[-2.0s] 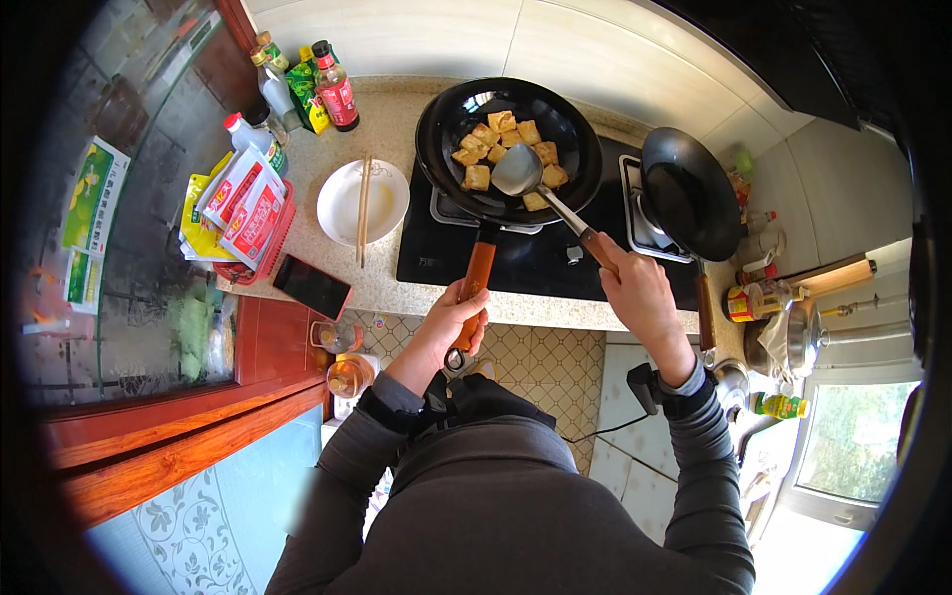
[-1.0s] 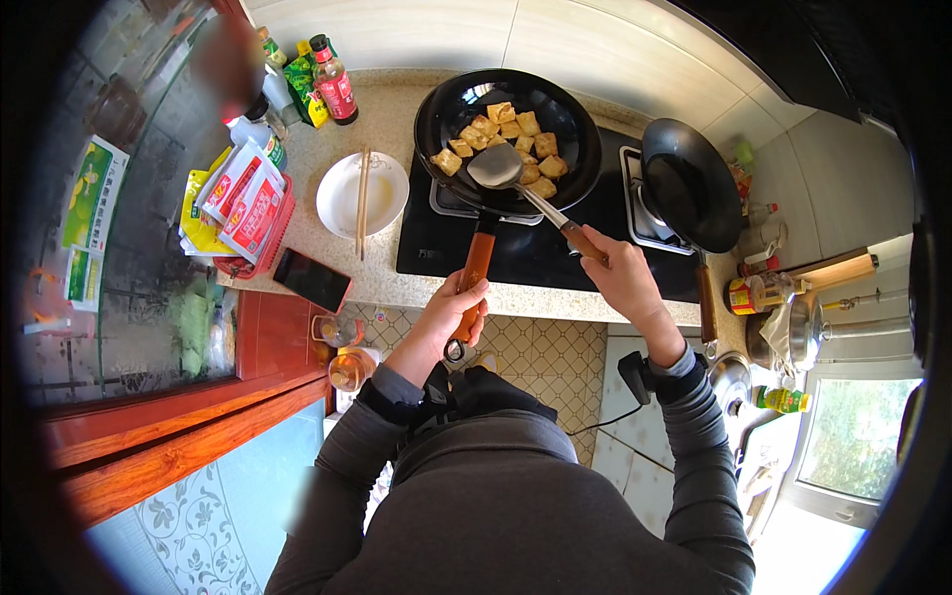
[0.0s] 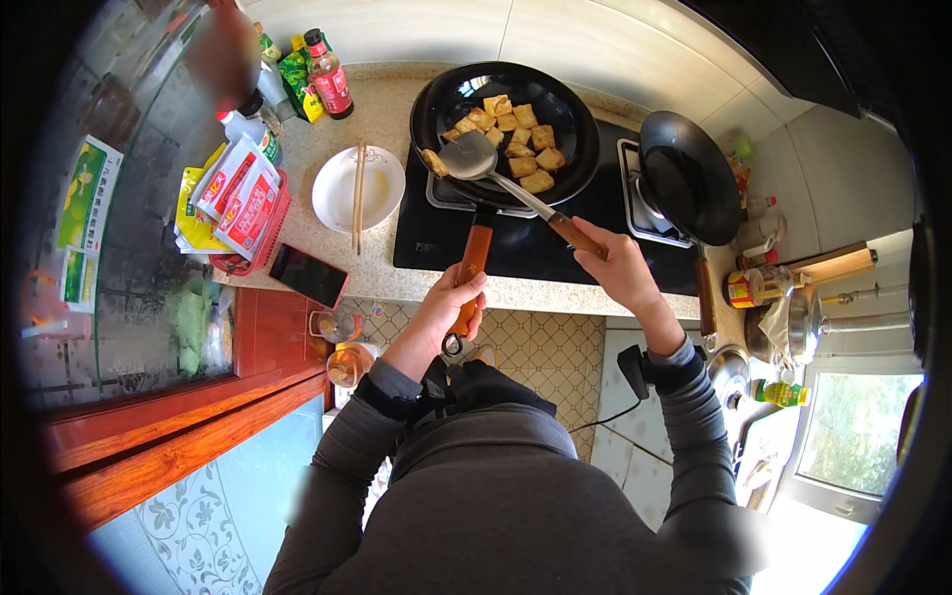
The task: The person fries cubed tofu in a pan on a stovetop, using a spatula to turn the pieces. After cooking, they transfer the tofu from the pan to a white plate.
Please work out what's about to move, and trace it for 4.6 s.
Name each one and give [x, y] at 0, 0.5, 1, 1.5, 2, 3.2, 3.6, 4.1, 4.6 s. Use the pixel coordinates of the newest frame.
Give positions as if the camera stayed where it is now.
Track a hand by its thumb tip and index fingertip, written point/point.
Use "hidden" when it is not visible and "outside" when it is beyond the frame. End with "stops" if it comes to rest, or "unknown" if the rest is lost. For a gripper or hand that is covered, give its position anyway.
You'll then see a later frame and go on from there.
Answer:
metal spatula with wooden handle: [519, 192] [518, 199] [518, 188] [520, 191] [524, 194] [544, 171] [569, 122] [565, 126] [602, 135]
left hand: [482, 272]/[481, 271] [482, 271]/[481, 271] [482, 271]/[481, 271] [406, 204]/[399, 179] [420, 183]/[430, 151] [483, 282]/[485, 282] [481, 283]/[479, 287] stops
right hand: [581, 253]/[580, 219] [581, 248]/[575, 225] [579, 253]/[575, 218] [591, 249]/[586, 218] [598, 249]/[588, 226] [616, 240]/[604, 200] [629, 200]/[616, 160] [624, 196]/[604, 159] [657, 194]/[654, 158]

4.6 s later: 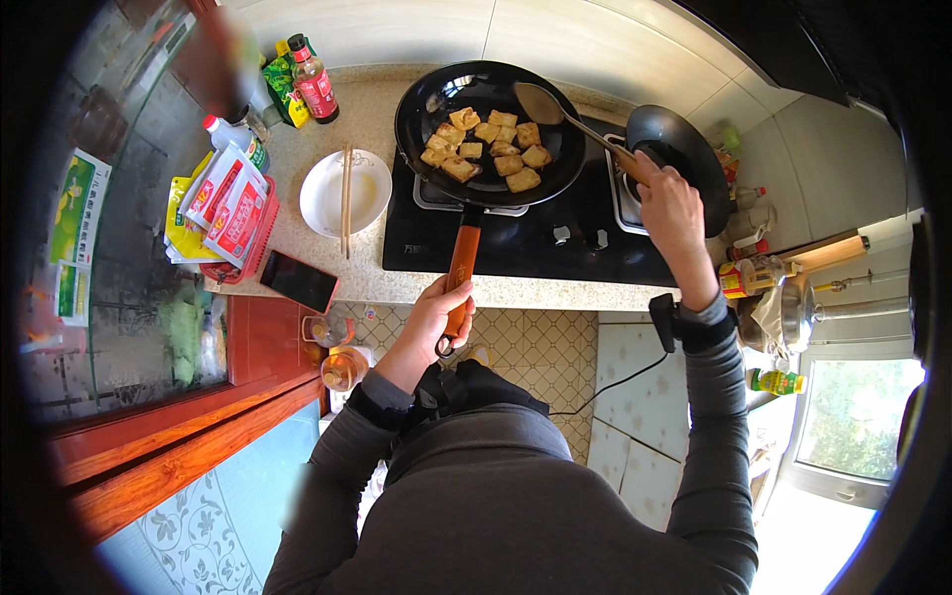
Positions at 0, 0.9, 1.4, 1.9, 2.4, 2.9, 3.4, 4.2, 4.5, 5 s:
metal spatula with wooden handle: [588, 131] [595, 158] [589, 174] [569, 186] [588, 157] [556, 177] [551, 173] [577, 156] [591, 164] [590, 179]
right hand: [644, 188]/[640, 152] [663, 211]/[662, 184] [659, 222]/[655, 196] [659, 245]/[653, 209] [654, 228]/[650, 193] [644, 239]/[633, 201] [640, 240]/[630, 202] [641, 223]/[636, 187] [652, 226]/[651, 194] [655, 225]/[652, 203]

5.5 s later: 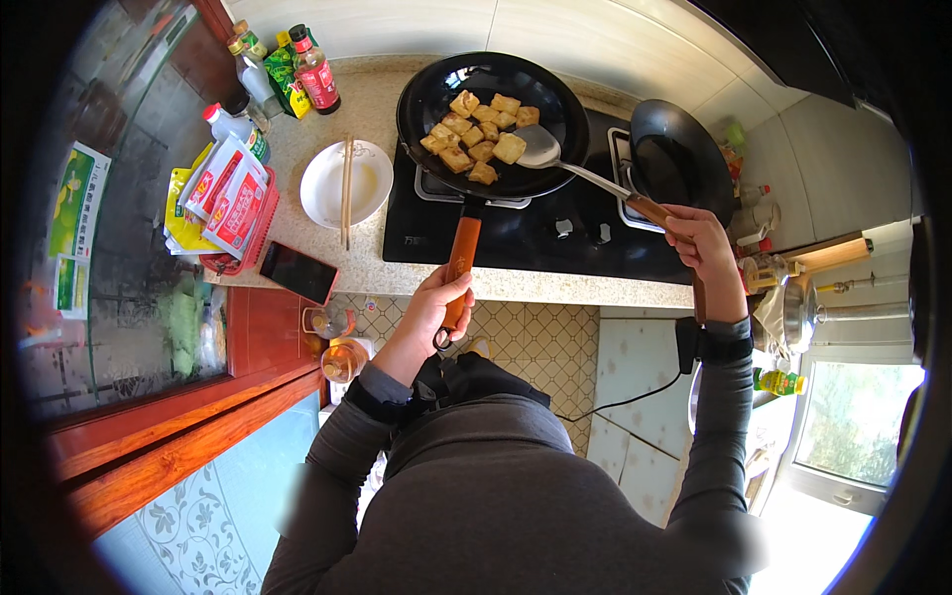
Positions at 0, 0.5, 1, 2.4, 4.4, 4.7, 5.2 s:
metal spatula with wooden handle: [591, 177] [599, 168] [595, 136] [535, 119] [527, 139] stops
left hand: [466, 271]/[467, 276] [466, 271]/[466, 276] [497, 276]/[494, 286] [498, 284]/[494, 284] [435, 254]/[435, 251] [497, 298]/[505, 242] [518, 262]/[529, 217]
right hand: [669, 216]/[657, 206] [668, 215]/[662, 188] [632, 184]/[632, 160] [591, 180]/[569, 149] [813, 203]/[822, 186] unknown

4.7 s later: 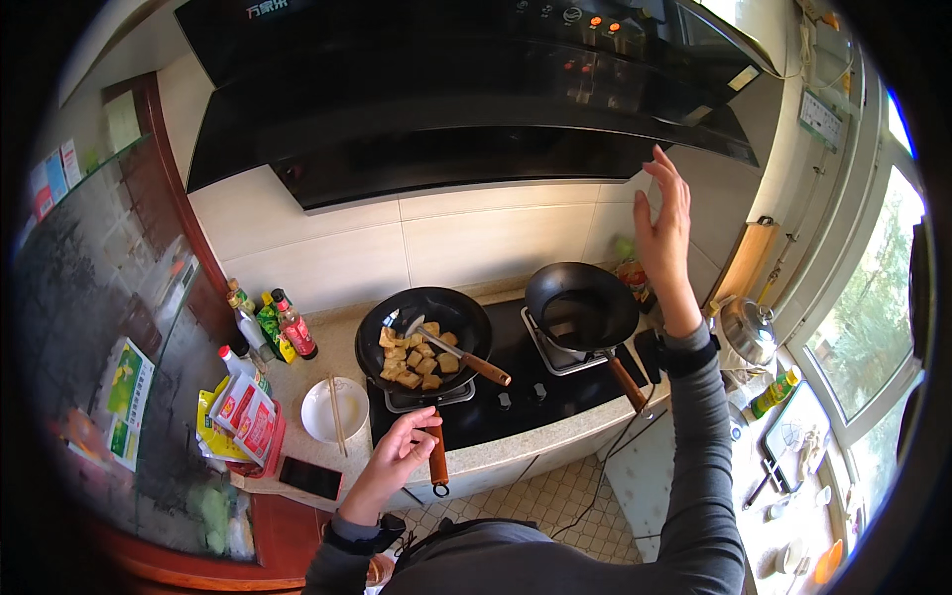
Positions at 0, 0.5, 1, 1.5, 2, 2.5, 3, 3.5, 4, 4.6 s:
metal spatula with wooden handle: [448, 348] [448, 348] [448, 348] [448, 348] [448, 348] [460, 329] [486, 339] [479, 361] [478, 343] [469, 363]
left hand: [432, 441]/[432, 412] [428, 413]/[434, 390] [422, 389]/[432, 378] [417, 384]/[424, 373] [411, 431]/[407, 429] [456, 439]/[458, 442] stops
right hand: [644, 194]/[648, 166] [607, 94]/[614, 60] [588, 62]/[587, 42] [587, 86]/[584, 65] [500, 399]/[500, 365] [513, 356]/[509, 336] [535, 336]/[529, 340] [543, 351]/[531, 357] [554, 363]/[537, 343] [547, 377]/[534, 361]

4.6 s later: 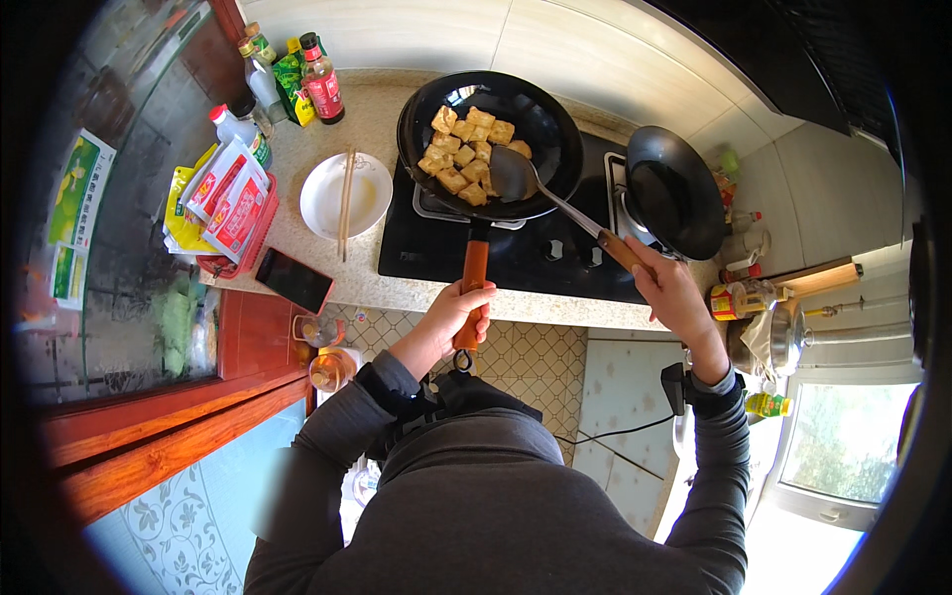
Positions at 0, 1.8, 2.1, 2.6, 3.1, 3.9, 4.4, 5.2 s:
metal spatula with wooden handle: [567, 208] [503, 166] [565, 155] [545, 165] [539, 150] [568, 158] [570, 174] [550, 178]
right hand: [640, 269]/[632, 240] [552, 226]/[549, 196] [600, 225]/[605, 191] [573, 217]/[578, 192] [576, 212]/[580, 181] [605, 220]/[606, 191] [611, 218]/[605, 199] [601, 221]/[594, 203]

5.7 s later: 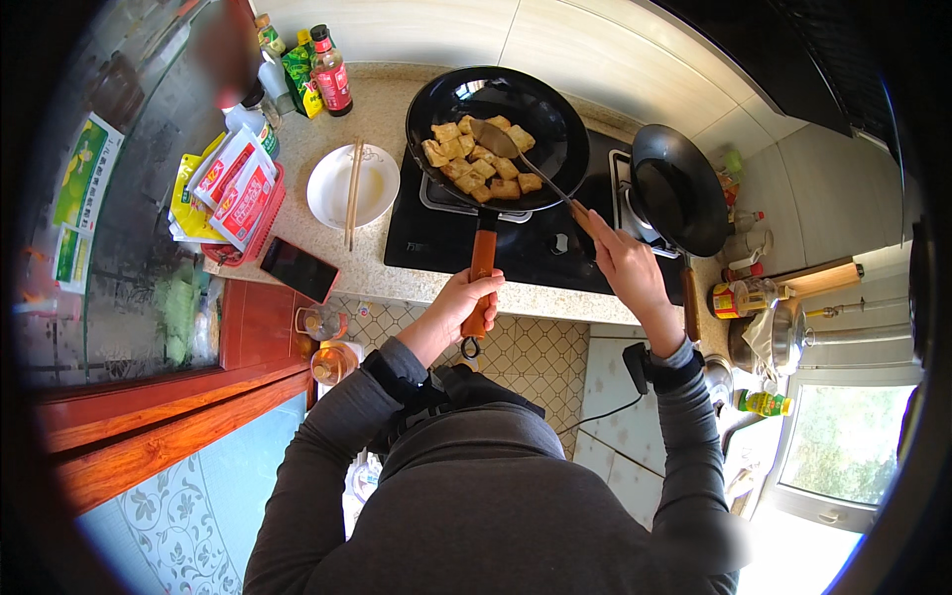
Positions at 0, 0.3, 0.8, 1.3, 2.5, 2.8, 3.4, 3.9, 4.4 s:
metal spatula with wooden handle: [544, 178] [543, 196] [514, 167] [529, 203] [537, 181] [518, 179] [539, 186] [552, 195] [566, 159]
right hand: [602, 244]/[595, 211] [619, 264]/[603, 229] [574, 235]/[569, 200] [603, 263]/[592, 230] [605, 253]/[593, 218] [580, 242]/[567, 211] [603, 259]/[591, 224] [616, 264]/[603, 230] [611, 226]/[606, 194]

